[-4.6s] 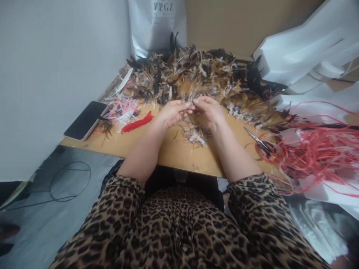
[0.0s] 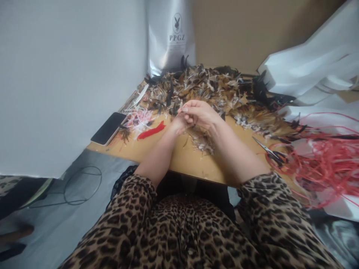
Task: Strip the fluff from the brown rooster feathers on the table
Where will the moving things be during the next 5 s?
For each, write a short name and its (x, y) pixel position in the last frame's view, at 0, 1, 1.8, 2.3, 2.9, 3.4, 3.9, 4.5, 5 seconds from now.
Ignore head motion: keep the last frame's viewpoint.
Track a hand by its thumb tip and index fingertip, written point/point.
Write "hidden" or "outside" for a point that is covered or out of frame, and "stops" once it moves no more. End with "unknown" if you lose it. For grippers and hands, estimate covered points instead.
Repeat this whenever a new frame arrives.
small bunch of brown rooster feathers: (188, 112) (202, 109) (203, 110) (207, 112) (212, 134) (212, 137) (218, 118) (204, 129) (218, 110)
right hand: (181, 110)/(185, 109) (212, 114)/(213, 114) (206, 126)/(206, 127) (208, 121)/(206, 124) (207, 124)/(207, 126) (205, 130)/(206, 131) (208, 124)/(211, 124) (202, 124)/(201, 128) (210, 120)/(212, 122)

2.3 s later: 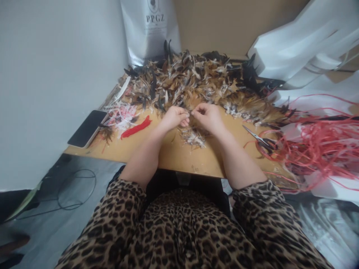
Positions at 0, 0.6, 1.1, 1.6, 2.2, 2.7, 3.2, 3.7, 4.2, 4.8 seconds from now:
small bunch of brown rooster feathers: (192, 103) (199, 126) (198, 129) (204, 109) (191, 121) (203, 100) (191, 125) (200, 100) (192, 96) (191, 99)
left hand: (189, 116)/(189, 120) (194, 126)/(192, 131) (195, 132)/(190, 136) (198, 120)/(193, 125) (185, 117)/(187, 121) (196, 113)/(194, 119) (190, 123)/(188, 128) (196, 112)/(194, 117) (189, 110)/(188, 112) (186, 108)/(188, 107)
right hand: (194, 113)/(192, 116) (192, 116)/(193, 118) (190, 122)/(191, 123) (195, 116)/(198, 115) (188, 116)/(188, 120) (196, 111)/(199, 113) (190, 117)/(190, 121) (195, 110)/(200, 112) (190, 108)/(189, 110) (191, 107)/(193, 109)

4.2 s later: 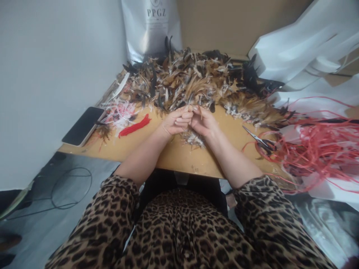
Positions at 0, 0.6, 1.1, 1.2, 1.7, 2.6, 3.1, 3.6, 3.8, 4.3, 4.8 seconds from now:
small bunch of brown rooster feathers: (194, 95) (192, 98) (196, 99) (196, 100) (195, 109) (193, 115) (192, 115) stops
left hand: (190, 109)/(189, 111) (187, 108)/(189, 107) (190, 110)/(191, 112) (191, 111)/(192, 113) (195, 114)/(192, 117) (194, 111)/(192, 114) (192, 117)/(192, 115) (193, 117)/(191, 116) (192, 118)/(191, 117) (192, 118)/(191, 117) (188, 114)/(187, 113)
right hand: (192, 107)/(190, 109) (192, 106)/(195, 108) (193, 106)/(197, 110) (193, 106)/(197, 110) (196, 107)/(200, 110) (192, 112)/(195, 114) (189, 112)/(194, 115) (191, 112)/(191, 112) (190, 114)/(190, 114) (190, 113)/(193, 116) (190, 114)/(192, 117)

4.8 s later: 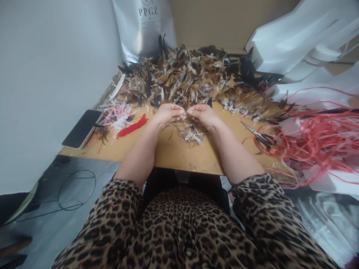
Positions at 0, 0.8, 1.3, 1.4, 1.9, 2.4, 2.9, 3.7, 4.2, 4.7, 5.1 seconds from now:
small bunch of brown rooster feathers: (186, 111) (184, 108) (186, 110) (185, 111) (185, 111) (187, 110) (188, 108) (187, 99) stops
right hand: (185, 111)/(188, 114) (186, 112)/(185, 111) (187, 114)/(185, 116) (187, 114)/(185, 115) (187, 114)/(186, 114) (191, 114)/(190, 113) (194, 114)/(192, 114) (192, 108)/(190, 108) (192, 103)/(193, 104) (190, 107)/(189, 106) (191, 107)/(188, 107)

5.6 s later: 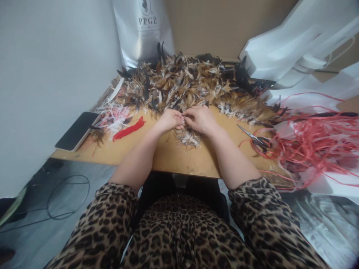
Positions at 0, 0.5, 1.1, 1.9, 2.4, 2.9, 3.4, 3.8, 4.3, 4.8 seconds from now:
left hand: (186, 122)/(185, 121) (183, 126)/(184, 124) (182, 125)/(181, 123) (181, 123)/(181, 122) stops
right hand: (186, 118)/(182, 116) (185, 121)/(183, 122) (187, 121)/(183, 120) (186, 122)/(183, 123) (187, 120)/(185, 122) (186, 122)/(183, 122) (187, 123)/(186, 123) (188, 121)/(186, 122) (188, 120)/(184, 117) (187, 120)/(184, 121)

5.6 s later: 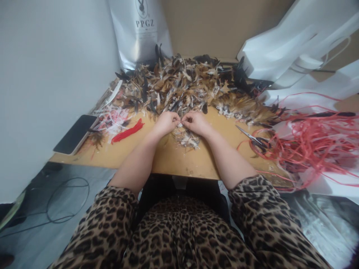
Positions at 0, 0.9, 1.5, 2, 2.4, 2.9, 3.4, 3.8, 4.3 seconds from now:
small bunch of brown rooster feathers: (181, 117) (181, 117) (181, 116) (181, 116) (181, 116) (182, 114) (183, 109) (182, 96) (186, 98)
left hand: (179, 123)/(180, 123) (179, 123)/(179, 123) (175, 123)/(176, 124) (173, 123)/(174, 125) (172, 124)/(175, 126) (173, 116)/(178, 114) (181, 119)/(181, 119) (174, 104)/(174, 103) (183, 110)/(182, 110)
right hand: (184, 123)/(182, 123) (185, 122)/(183, 122) (188, 122)/(187, 123) (191, 121)/(189, 123) (191, 121)/(190, 123) (191, 120)/(189, 121) (188, 114)/(187, 113) (191, 102)/(191, 106) (186, 108)/(190, 112)

